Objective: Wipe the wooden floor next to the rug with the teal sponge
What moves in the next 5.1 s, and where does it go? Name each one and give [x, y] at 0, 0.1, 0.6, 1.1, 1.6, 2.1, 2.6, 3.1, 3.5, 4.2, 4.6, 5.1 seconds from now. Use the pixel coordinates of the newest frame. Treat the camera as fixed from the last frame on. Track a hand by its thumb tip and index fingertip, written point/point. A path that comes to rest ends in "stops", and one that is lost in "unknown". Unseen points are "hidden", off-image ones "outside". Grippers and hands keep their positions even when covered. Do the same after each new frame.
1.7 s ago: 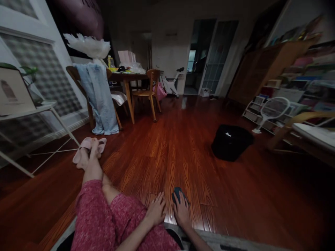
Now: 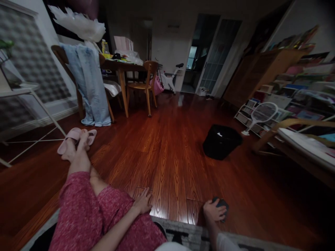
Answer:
teal sponge: [221, 207] [210, 199] [168, 192] [206, 204] [158, 189] [207, 206] [161, 186] [218, 211] [177, 181] [204, 200] [187, 192] [158, 188]
left hand: [150, 208]/[151, 193] [150, 207]/[152, 193] [150, 206]/[151, 191] [150, 203]/[150, 188] [144, 199]/[145, 184] stops
right hand: [212, 201]/[218, 197] [201, 196]/[207, 191] [168, 201]/[165, 192] [198, 203]/[203, 198] [156, 199]/[154, 189] [200, 206]/[203, 200] [160, 195]/[158, 186] [210, 210]/[215, 205] [172, 184]/[175, 177] [199, 203]/[199, 195] [180, 195]/[183, 188] [159, 197]/[156, 188]

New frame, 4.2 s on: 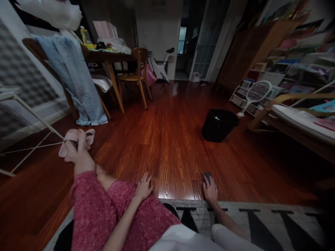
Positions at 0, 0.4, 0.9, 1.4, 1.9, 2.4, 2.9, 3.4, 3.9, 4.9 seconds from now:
teal sponge: [207, 179] [191, 175] [164, 175] [217, 186] [158, 174] [200, 169] [175, 174] [174, 163] [220, 172] [217, 155]
left hand: [152, 186]/[151, 176] [152, 186]/[151, 175] [152, 186]/[151, 176] [153, 186]/[152, 176] [153, 187]/[152, 176] [153, 187]/[152, 176] [153, 187]/[152, 177] [153, 187]/[152, 179] [156, 189]/[154, 177] [195, 205]/[188, 178]
right hand: [203, 183]/[203, 176] [185, 179]/[187, 172] [166, 183]/[162, 176] [209, 187]/[214, 182] [158, 181]/[156, 174] [197, 172]/[197, 167] [172, 182]/[172, 174] [175, 169]/[171, 164] [217, 174]/[219, 170] [211, 156]/[214, 153]

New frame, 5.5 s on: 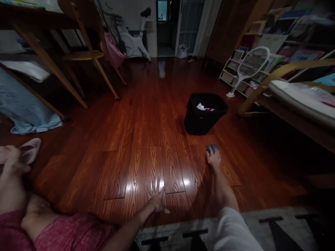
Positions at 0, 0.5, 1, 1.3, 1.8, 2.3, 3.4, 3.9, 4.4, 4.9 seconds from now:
teal sponge: [212, 149] [211, 168] [231, 180] [205, 187] [248, 175] [175, 142] [173, 151] [169, 167] [173, 178] [141, 190]
left hand: [169, 217]/[163, 182] [169, 216]/[164, 181] [168, 217]/[163, 181] [168, 218]/[163, 181] [169, 218]/[164, 181] [169, 218]/[164, 182] [165, 194]/[162, 172] [150, 204]/[153, 185] [122, 209]/[126, 189] [102, 221]/[108, 202]
right hand: [207, 152]/[209, 147] [206, 172]/[209, 165] [222, 180]/[228, 175] [199, 194]/[202, 183] [239, 171]/[246, 170] [172, 146]/[172, 140] [170, 157]/[172, 150] [165, 174]/[167, 166] [169, 183]/[172, 174] [137, 200]/[138, 188]

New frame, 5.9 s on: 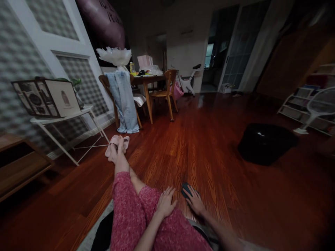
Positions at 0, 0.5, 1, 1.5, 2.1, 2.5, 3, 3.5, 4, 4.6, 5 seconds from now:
teal sponge: [186, 190] [238, 207] [180, 191] [234, 206] [189, 190] [240, 209] [184, 194] [245, 216] [181, 194] [248, 220] [181, 195]
right hand: [187, 198]/[183, 189] [233, 211]/[235, 203] [181, 201]/[178, 193] [230, 211]/[230, 203] [191, 200]/[188, 192] [236, 215]/[235, 205] [185, 203]/[182, 194] [238, 218]/[240, 208] [183, 205]/[178, 196] [237, 220]/[243, 210] [181, 205]/[178, 196]

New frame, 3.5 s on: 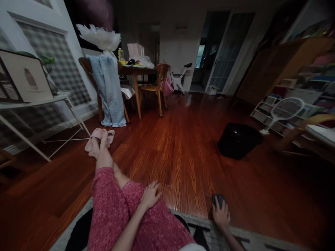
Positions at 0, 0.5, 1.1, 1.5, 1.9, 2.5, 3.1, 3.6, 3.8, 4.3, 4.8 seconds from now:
teal sponge: [218, 202] [165, 187] [220, 205] [165, 188] [205, 185] [174, 186] [177, 198] [171, 173] [172, 187] [169, 176] [173, 196]
right hand: [213, 204]/[215, 195] [166, 197]/[162, 189] [212, 205]/[217, 197] [165, 197]/[162, 189] [202, 189]/[201, 183] [173, 195]/[171, 186] [177, 208]/[173, 199] [169, 181]/[167, 174] [172, 196]/[169, 188] [168, 181]/[166, 176] [174, 205]/[170, 197]

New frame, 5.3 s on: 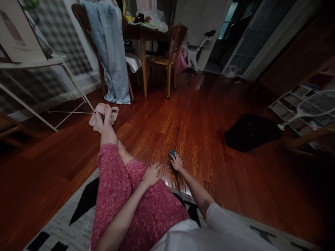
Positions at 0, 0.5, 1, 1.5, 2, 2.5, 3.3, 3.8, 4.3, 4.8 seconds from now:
teal sponge: [173, 155] [175, 174] [173, 162] [184, 165] [182, 173] [182, 156] [182, 160] [179, 175] [175, 156] [174, 176]
right hand: [171, 160]/[170, 155] [175, 182]/[172, 174] [173, 169]/[170, 163] [182, 171]/[181, 165] [180, 180]/[179, 173] [180, 162]/[179, 156] [180, 166]/[179, 160] [176, 183]/[175, 175] [172, 161]/[172, 155] [172, 183]/[171, 176]

